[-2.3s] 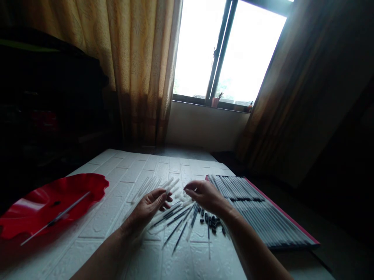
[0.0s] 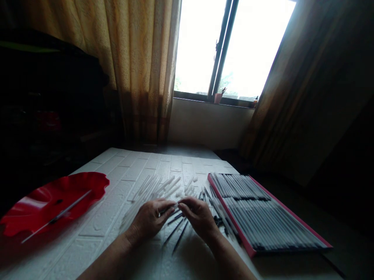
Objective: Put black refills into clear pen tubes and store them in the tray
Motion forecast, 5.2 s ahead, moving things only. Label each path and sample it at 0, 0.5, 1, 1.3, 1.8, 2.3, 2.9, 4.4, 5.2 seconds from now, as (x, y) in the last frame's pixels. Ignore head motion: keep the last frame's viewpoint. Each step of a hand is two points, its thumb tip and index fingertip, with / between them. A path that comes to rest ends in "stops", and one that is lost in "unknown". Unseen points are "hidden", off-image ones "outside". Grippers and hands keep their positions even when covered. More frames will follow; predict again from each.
clear pen tube: (165, 211) (167, 211) (165, 212) (167, 211) (166, 210) (169, 206) (165, 201) (164, 203) (165, 206)
left hand: (175, 209)/(179, 207) (176, 213)/(181, 210) (176, 211)/(179, 209) (177, 213)/(181, 211) (175, 211)/(179, 211) (172, 206)/(175, 200) (161, 191)/(165, 193) (172, 198)/(173, 196) (176, 205)/(178, 201)
right hand: (180, 205)/(178, 207) (183, 199)/(184, 218) (181, 205)/(182, 212) (183, 200)/(186, 219) (181, 205)/(184, 214) (182, 204)/(183, 211) (171, 217)/(172, 220) (186, 191)/(184, 188) (186, 190)/(187, 188)

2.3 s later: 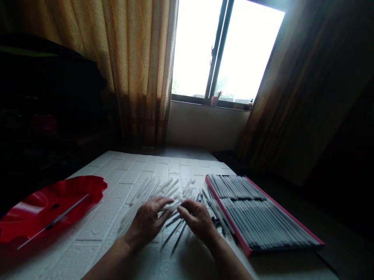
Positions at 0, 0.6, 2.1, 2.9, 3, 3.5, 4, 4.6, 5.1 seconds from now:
clear pen cap: hidden hidden (182, 196) (182, 193) (181, 194) (178, 203) (175, 206) (176, 206) (176, 203)
left hand: (170, 208)/(173, 202) (159, 193)/(163, 195) (170, 200)/(171, 198) (174, 206)/(176, 203) (175, 207)/(177, 203) (176, 211)/(174, 220) (177, 212)/(172, 224) (178, 211)/(178, 219) (176, 210)/(177, 218)
right hand: (180, 205)/(181, 212) (169, 219)/(170, 221) (184, 193)/(182, 189) (184, 191)/(184, 190) (183, 192)/(183, 191) (179, 197)/(179, 201) (175, 198)/(176, 205) (178, 195)/(176, 203) (179, 193)/(177, 201)

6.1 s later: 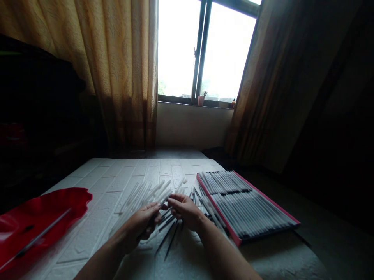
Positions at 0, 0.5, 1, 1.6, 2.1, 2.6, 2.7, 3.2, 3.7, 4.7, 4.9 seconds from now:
clear pen tube: (157, 211) (157, 211) (160, 212) (153, 212) (152, 215) (152, 215) (152, 215) (150, 216) (151, 208) (34, 219) (36, 235)
clear pen cap: (165, 201) (165, 201) (168, 198) (163, 198) (161, 201) (160, 202) (161, 202) (160, 204) (165, 200) (56, 207) (59, 216)
left hand: (164, 201)/(165, 209) (164, 200)/(167, 210) (154, 193)/(165, 205) (148, 193)/(160, 199) (149, 194)/(161, 199) (146, 193)/(156, 198) (145, 194)/(155, 197) (138, 192)/(149, 194) (157, 199)/(158, 204) (23, 224)/(10, 238) (21, 232)/(6, 244)
right hand: (167, 198)/(166, 201) (166, 194)/(169, 201) (169, 191)/(173, 197) (165, 191)/(168, 198) (163, 194)/(166, 200) (163, 194)/(166, 201) (162, 195)/(166, 202) (161, 196)/(163, 201) (174, 188)/(174, 194) (173, 198)/(173, 199) (174, 198)/(174, 199)

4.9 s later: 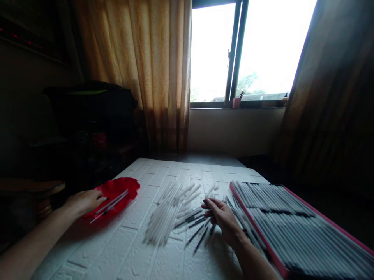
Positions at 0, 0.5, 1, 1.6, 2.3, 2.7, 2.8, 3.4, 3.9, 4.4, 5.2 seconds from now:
clear pen tube: hidden hidden hidden (181, 204) (185, 202) (180, 196) (179, 194) (177, 192) (176, 193) (177, 196) (193, 197)
black pen refill: hidden hidden hidden hidden hidden hidden hidden (194, 211) (202, 200) (205, 203) hidden
left hand: (107, 198)/(101, 202) (158, 210)/(156, 216) (184, 215)/(186, 215) (183, 210)/(185, 214) (190, 203)/(186, 204) (187, 197)/(184, 197) (185, 195)/(182, 195) (183, 193)/(180, 193) (184, 194)/(181, 195) stops
right hand: (204, 200)/(204, 201) (219, 192)/(218, 195) (223, 190)/(222, 193) (220, 191)/(220, 195) (223, 213)/(221, 214) (223, 215)/(221, 215) (220, 212)/(217, 213) (199, 213)/(198, 216) (203, 202)/(200, 204) (199, 203)/(198, 205) (185, 199)/(185, 190)

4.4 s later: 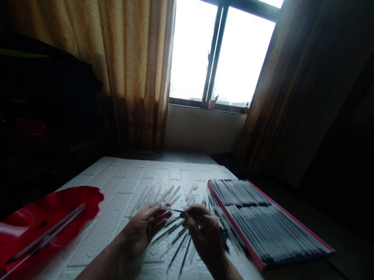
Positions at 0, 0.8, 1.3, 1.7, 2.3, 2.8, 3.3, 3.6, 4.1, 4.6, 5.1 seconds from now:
clear pen tube: (157, 206) (177, 207) (178, 216) (172, 217) (175, 225) (173, 225) (173, 228) (173, 228) (175, 231) (172, 225) (174, 229)
small black end plug: hidden hidden hidden hidden (197, 209) (186, 213) (184, 216) (183, 217) hidden hidden hidden
left hand: (161, 206)/(163, 206) (162, 206)/(165, 205) (172, 211)/(174, 210) (178, 217)/(180, 222) (182, 225)/(183, 220) (183, 227)/(182, 218) (182, 229)/(183, 219) (181, 230)/(183, 219) (185, 233)/(187, 234) (182, 228)/(183, 227) (182, 232)/(181, 235)
right hand: (186, 214)/(184, 217) (169, 213)/(168, 200) (185, 197)/(187, 200) (198, 209)/(195, 210) (196, 213)/(195, 214) (187, 215)/(185, 213) (184, 219)/(181, 217) (184, 218)/(181, 218) (185, 219)/(188, 229) (185, 216)/(183, 220) (185, 222)/(186, 228)

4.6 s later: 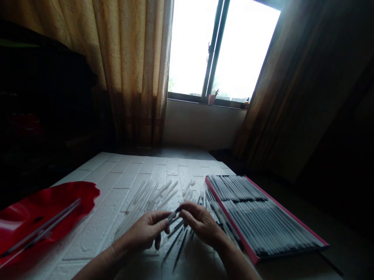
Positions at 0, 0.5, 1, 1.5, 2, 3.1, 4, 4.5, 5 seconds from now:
clear pen tube: (167, 220) (169, 224) (170, 226) (171, 228) (170, 226) (170, 224) (175, 227) (207, 205) (201, 207)
clear pen cap: hidden hidden hidden hidden hidden hidden hidden (183, 201) (177, 193)
left hand: (176, 223)/(179, 222) (177, 227)/(176, 230) (177, 230)/(175, 234) (178, 230)/(175, 236) (176, 230)/(175, 233) (178, 225)/(175, 233) (169, 226)/(170, 219) (180, 203)/(184, 202) (179, 195)/(178, 192)
right hand: (180, 211)/(179, 215) (180, 217)/(181, 223) (179, 216)/(179, 220) (178, 214)/(187, 230) (179, 217)/(180, 223) (179, 215)/(178, 221) (186, 234)/(183, 237) (209, 205)/(202, 204) (203, 213)/(195, 210)

